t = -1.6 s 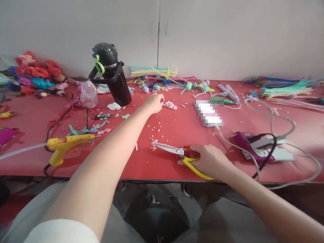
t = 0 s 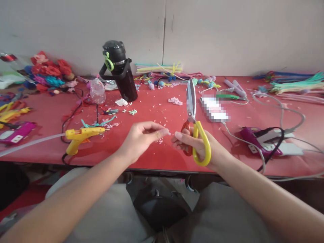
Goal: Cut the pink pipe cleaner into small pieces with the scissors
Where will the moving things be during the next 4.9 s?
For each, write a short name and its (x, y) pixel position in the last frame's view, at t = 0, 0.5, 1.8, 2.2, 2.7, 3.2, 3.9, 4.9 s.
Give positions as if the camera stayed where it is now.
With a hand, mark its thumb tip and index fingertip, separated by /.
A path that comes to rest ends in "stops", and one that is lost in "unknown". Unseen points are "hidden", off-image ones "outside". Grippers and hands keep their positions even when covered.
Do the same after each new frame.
yellow and red handled scissors: (193, 122) (195, 123) (196, 141) (193, 145) stops
short pink pipe cleaner piece: (168, 133) (170, 139) (157, 132) (160, 129) stops
left hand: (169, 132)/(166, 132) (170, 137)/(167, 138) (155, 130)/(152, 141) (158, 127)/(156, 136) stops
right hand: (175, 134)/(186, 141) (174, 136)/(186, 141) (187, 148)/(206, 149) (186, 155)/(204, 155) (185, 154)/(202, 155) (185, 154)/(204, 155) stops

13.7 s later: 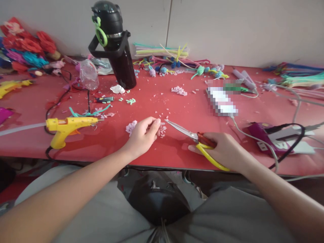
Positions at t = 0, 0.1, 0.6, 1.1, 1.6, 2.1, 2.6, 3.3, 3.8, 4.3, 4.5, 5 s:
yellow and red handled scissors: (197, 139) (197, 139) (196, 139) (197, 140) (197, 139) (196, 140) (197, 141) (197, 141) (197, 139) (197, 139) (194, 140) (191, 142)
short pink pipe cleaner piece: (163, 123) (163, 123) (162, 123) (162, 124) (162, 123) (162, 124) (163, 124) (163, 124) (154, 124) hidden hidden hidden
left hand: (160, 121)/(158, 133) (160, 121)/(159, 133) (160, 121)/(158, 134) (160, 120)/(157, 135) (160, 120)/(157, 135) (161, 120)/(157, 134) (161, 121)/(159, 133) (161, 122)/(158, 132) (150, 124)/(150, 128) (131, 118)/(137, 116) (139, 105)/(142, 104) (170, 90)/(169, 90)
right hand: (189, 150)/(213, 150) (188, 150)/(213, 150) (188, 150)/(212, 149) (189, 151)/(214, 150) (188, 148)/(213, 149) (188, 150)/(212, 150) (189, 150)/(211, 151) (189, 150)/(211, 150) (188, 149)/(212, 150) (189, 149)/(212, 149) (188, 150)/(208, 150) (187, 149)/(206, 148)

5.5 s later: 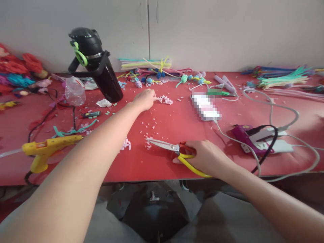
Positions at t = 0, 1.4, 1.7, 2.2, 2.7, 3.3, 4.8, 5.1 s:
yellow and red handled scissors: (179, 150) (178, 150) (184, 141) (184, 125) (185, 124) (180, 126) (182, 150) (182, 150)
short pink pipe cleaner piece: hidden (156, 99) (151, 88) (156, 142) (160, 144) (159, 148) (146, 138) (146, 138)
left hand: (156, 99)/(155, 99) (155, 97)/(154, 100) (148, 85)/(146, 94) (155, 138)/(152, 147) (157, 140)/(155, 147) (158, 148)/(158, 151) (143, 136)/(140, 147) (143, 135)/(140, 147)
right hand: (175, 158)/(191, 157) (173, 159)/(191, 157) (176, 151)/(195, 152) (163, 143)/(180, 145) (159, 144)/(180, 145) (158, 151)/(179, 147) (176, 160)/(199, 156) (175, 160)/(199, 157)

